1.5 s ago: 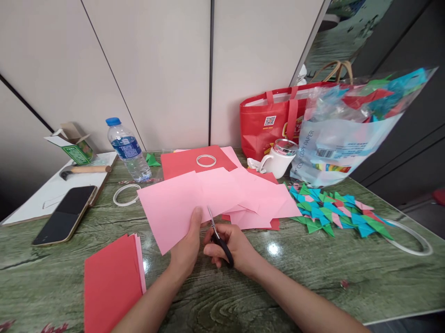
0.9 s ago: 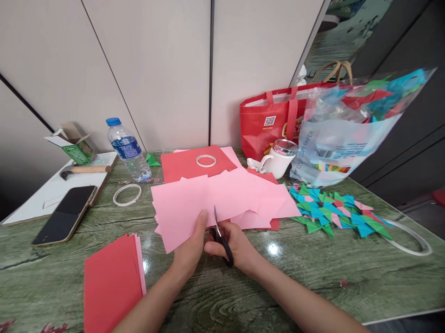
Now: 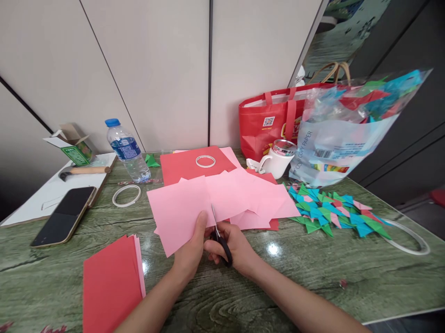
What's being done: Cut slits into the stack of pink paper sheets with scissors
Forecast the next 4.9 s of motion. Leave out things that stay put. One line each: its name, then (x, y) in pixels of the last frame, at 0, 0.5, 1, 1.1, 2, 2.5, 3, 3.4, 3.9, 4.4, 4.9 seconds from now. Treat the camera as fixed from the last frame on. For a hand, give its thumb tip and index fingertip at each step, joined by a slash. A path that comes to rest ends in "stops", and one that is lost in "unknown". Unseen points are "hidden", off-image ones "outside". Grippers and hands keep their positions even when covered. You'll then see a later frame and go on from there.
black-handled scissors: (220, 239) (219, 238) (219, 232) (219, 232) (241, 211) (247, 210) (234, 218) (231, 218) (239, 213) (238, 215) (229, 226)
pink paper sheet: (202, 204) (201, 204) (205, 199) (206, 198) (227, 187) (242, 189) (242, 189) (242, 189) hidden hidden hidden
pink paper sheet: hidden hidden hidden hidden (178, 201) (178, 201) (178, 203) (178, 201) (207, 199) (214, 206) (206, 214)
left hand: (203, 213)/(208, 224) (203, 214)/(206, 223) (201, 208)/(196, 206) (202, 207)/(199, 204) (205, 212)/(197, 199) (192, 213)/(179, 196) (191, 210)/(188, 215) (187, 211)/(190, 211) (194, 206)/(192, 200) (183, 198)/(188, 189) (192, 200)/(194, 193)
right hand: (204, 247)/(206, 239) (204, 245)/(207, 241) (204, 236)/(210, 235) (206, 233)/(211, 233) (232, 206)/(234, 212) (242, 201)/(235, 200) (226, 212)/(216, 209) (222, 213)/(214, 213) (227, 210)/(226, 209) (223, 217)/(227, 209) (218, 226)/(217, 205)

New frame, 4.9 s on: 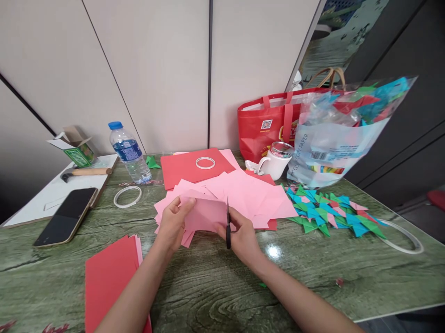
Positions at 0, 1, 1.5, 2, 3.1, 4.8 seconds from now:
black-handled scissors: (228, 226) (252, 206) (228, 218) (210, 242) (213, 239) (213, 238)
pink paper sheet: (206, 214) (212, 206) (184, 193) (183, 197) (188, 202) hidden
left hand: (193, 199)/(194, 193) (220, 241)/(217, 211) (187, 197)/(182, 187) (190, 208)/(201, 214) (198, 209)/(203, 218) unknown
right hand: (218, 226)/(216, 205) (240, 203)/(245, 193) (218, 223)/(215, 210) (201, 259)/(199, 244) (202, 258)/(201, 240) (199, 253)/(203, 243)

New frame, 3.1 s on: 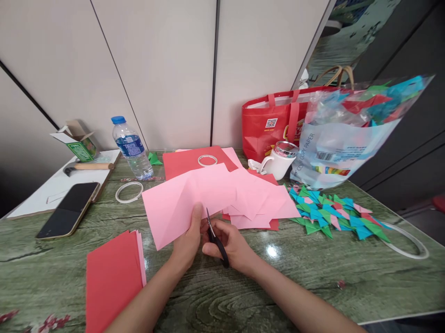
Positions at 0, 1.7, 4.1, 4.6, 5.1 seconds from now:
pink paper sheet: (190, 199) hidden (198, 202) (198, 202) (179, 194)
right hand: (203, 255)/(202, 237) (200, 250)/(204, 240) (200, 247)/(207, 232) (200, 244)/(208, 234) (199, 256)/(202, 244)

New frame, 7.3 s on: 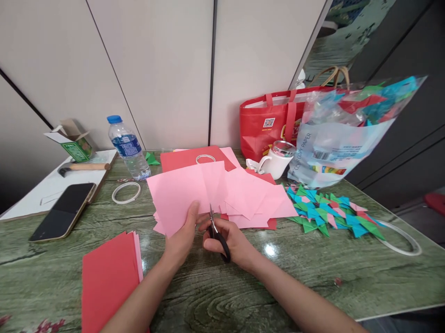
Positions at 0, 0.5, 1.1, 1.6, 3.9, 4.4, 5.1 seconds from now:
pink paper sheet: (188, 192) (189, 195) (190, 195) (191, 194) hidden (199, 199) (200, 199)
left hand: (197, 206)/(206, 209) (197, 205)/(201, 208) (198, 204)/(192, 201) (199, 204)/(202, 209) unknown

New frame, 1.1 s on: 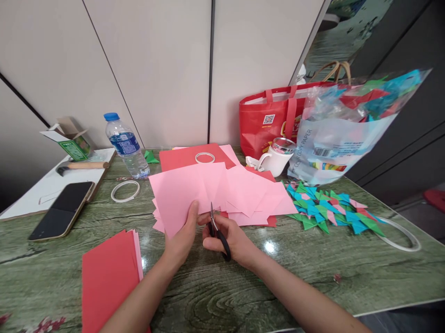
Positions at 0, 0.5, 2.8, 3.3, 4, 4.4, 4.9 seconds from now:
pink paper sheet: (189, 193) (190, 192) hidden (198, 197) (199, 197) (199, 196) (207, 199)
left hand: (197, 202)/(191, 199) (198, 202)/(201, 207) unknown
right hand: (205, 248)/(200, 225) (204, 246)/(201, 228) (201, 245)/(208, 233) (201, 244)/(201, 228) (202, 237)/(203, 230) (202, 238)/(203, 231) (203, 239)/(211, 234)

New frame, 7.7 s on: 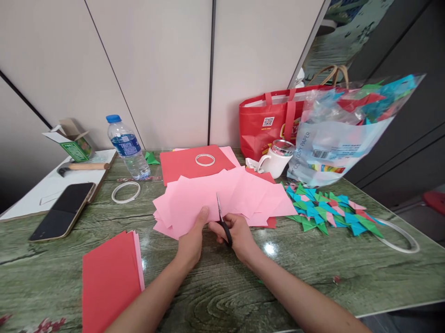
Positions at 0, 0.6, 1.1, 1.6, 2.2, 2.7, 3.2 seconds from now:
black-handled scissors: (222, 221) (233, 209) (248, 206) (258, 205) (242, 207) stops
pink paper sheet: (208, 199) (197, 195) (228, 189) (231, 185) (231, 184) (231, 184) hidden
pink paper sheet: hidden hidden (178, 199) (178, 199) (179, 190) (200, 215) (205, 197)
left hand: (204, 209)/(197, 204) (204, 207)/(203, 208) (206, 209)/(197, 197) (190, 210)/(178, 196) (176, 197)/(180, 196) (181, 200)/(179, 206) unknown
right hand: (208, 225)/(215, 228) (221, 209)/(221, 204) (234, 202)/(239, 204) (248, 196)/(254, 192) (232, 202)/(232, 198) (245, 196)/(228, 197) (229, 206)/(233, 198)

